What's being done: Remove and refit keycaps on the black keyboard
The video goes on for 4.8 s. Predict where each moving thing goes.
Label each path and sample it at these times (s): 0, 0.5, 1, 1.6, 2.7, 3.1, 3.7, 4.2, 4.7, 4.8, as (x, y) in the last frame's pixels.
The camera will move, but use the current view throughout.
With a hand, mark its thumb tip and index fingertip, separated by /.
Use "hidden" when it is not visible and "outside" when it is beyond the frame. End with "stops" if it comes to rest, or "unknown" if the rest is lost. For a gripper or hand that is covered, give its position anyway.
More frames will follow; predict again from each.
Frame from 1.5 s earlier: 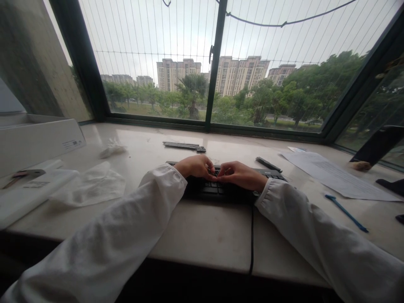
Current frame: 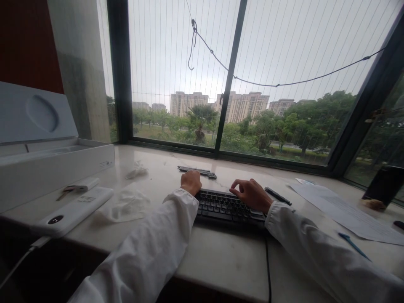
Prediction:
black keycap: hidden hidden hidden (240, 190) (236, 207) stops
left hand: (198, 181)/(197, 179) (198, 178)/(197, 177) (199, 176)/(198, 176) (210, 180)/(209, 184) (216, 183)/(213, 187) (224, 189)/(217, 193) stops
right hand: (230, 189)/(232, 190) (211, 176)/(211, 173) (211, 175)/(210, 175) (242, 191)/(240, 188) (238, 209)/(236, 209) (245, 210)/(234, 213) (239, 208)/(235, 210) (238, 207)/(235, 209) (247, 210)/(234, 209) (248, 210)/(234, 208)

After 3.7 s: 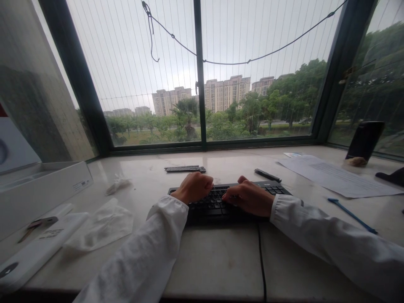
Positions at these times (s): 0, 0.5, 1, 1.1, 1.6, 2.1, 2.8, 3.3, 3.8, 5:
left hand: (212, 185)/(205, 191) (211, 185)/(204, 191) (211, 185)/(204, 191) (211, 185)/(204, 191) (212, 186)/(203, 191) (211, 184)/(202, 190) (211, 185)/(204, 191) (207, 181)/(201, 187) (191, 180)/(190, 181) (191, 177)/(191, 178)
right hand: (227, 200)/(224, 203) (226, 199)/(224, 202) (236, 200)/(223, 202) (236, 200)/(222, 201) (233, 202)/(223, 204) (230, 205)/(223, 203) (228, 204)/(223, 205) (230, 200)/(223, 199) (229, 183)/(229, 185) (200, 171)/(203, 173)

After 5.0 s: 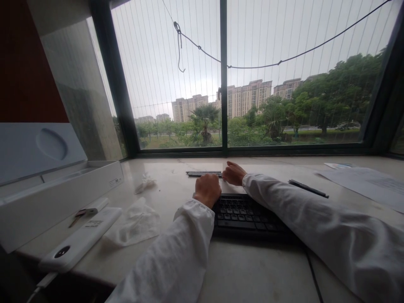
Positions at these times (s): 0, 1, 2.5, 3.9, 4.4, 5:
black keycap: (222, 176) (239, 180) (262, 212) (264, 213) (264, 214) hidden
left hand: (216, 182)/(215, 184) (218, 182)/(218, 183) (231, 185)/(228, 189) stops
right hand: (224, 177)/(227, 179) (241, 180)/(241, 180) (273, 215)/(263, 216) (272, 220)/(273, 225) (271, 219)/(271, 223) (275, 209)/(266, 209)

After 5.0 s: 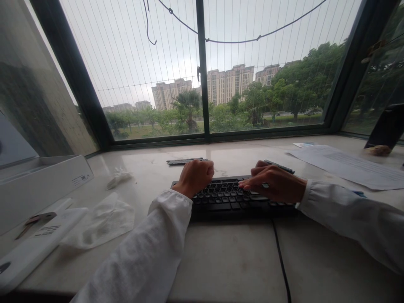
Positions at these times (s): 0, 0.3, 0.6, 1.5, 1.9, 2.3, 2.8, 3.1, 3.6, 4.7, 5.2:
black keycap: hidden hidden hidden (209, 163) (218, 161) (241, 187) (243, 191) stops
left hand: (212, 168)/(208, 175) (209, 168)/(207, 174) (207, 167)/(205, 171) (196, 169)/(197, 168) (198, 169)/(199, 168) (215, 174)/(214, 178) stops
right hand: (248, 188)/(241, 189) (249, 198)/(243, 199) (246, 195)/(240, 196) (207, 164)/(211, 160) (218, 164)/(219, 160) (242, 189)/(241, 186) (244, 194)/(244, 191) (243, 196)/(244, 194) (244, 195)/(245, 191) (245, 195)/(244, 191) (249, 196)/(243, 191)

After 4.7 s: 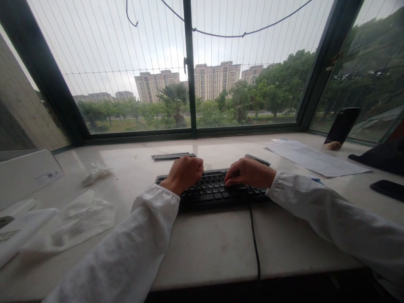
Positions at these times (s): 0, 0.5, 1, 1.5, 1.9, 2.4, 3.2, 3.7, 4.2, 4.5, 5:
left hand: (202, 167)/(197, 173) (202, 167)/(197, 173) (202, 167)/(197, 173) (202, 167)/(197, 174) (203, 168)/(197, 174) (202, 167)/(197, 174) (200, 167)/(195, 174) (176, 163)/(176, 166) stops
right hand: (226, 186)/(226, 183) (230, 186)/(225, 182) (230, 185)/(225, 182) (228, 186)/(226, 183) (227, 185)/(226, 183) (227, 185)/(229, 182) (229, 168)/(239, 161) (229, 165)/(237, 164) (200, 162)/(203, 160) (193, 158)/(195, 154) (194, 158)/(196, 155)

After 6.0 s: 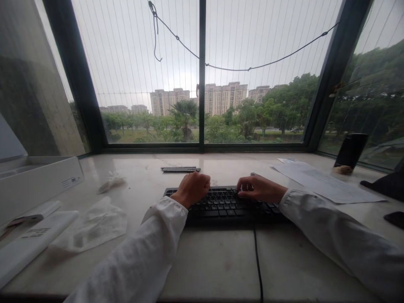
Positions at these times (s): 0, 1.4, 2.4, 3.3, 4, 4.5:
left hand: (209, 183)/(205, 189) (215, 188)/(207, 194) (227, 197)/(226, 190) (228, 201)/(232, 198) stops
right hand: (239, 195)/(239, 192) (239, 197)/(236, 195) (241, 198)/(237, 199) (241, 196)/(247, 202) (240, 196)/(248, 202) (237, 197)/(242, 199)

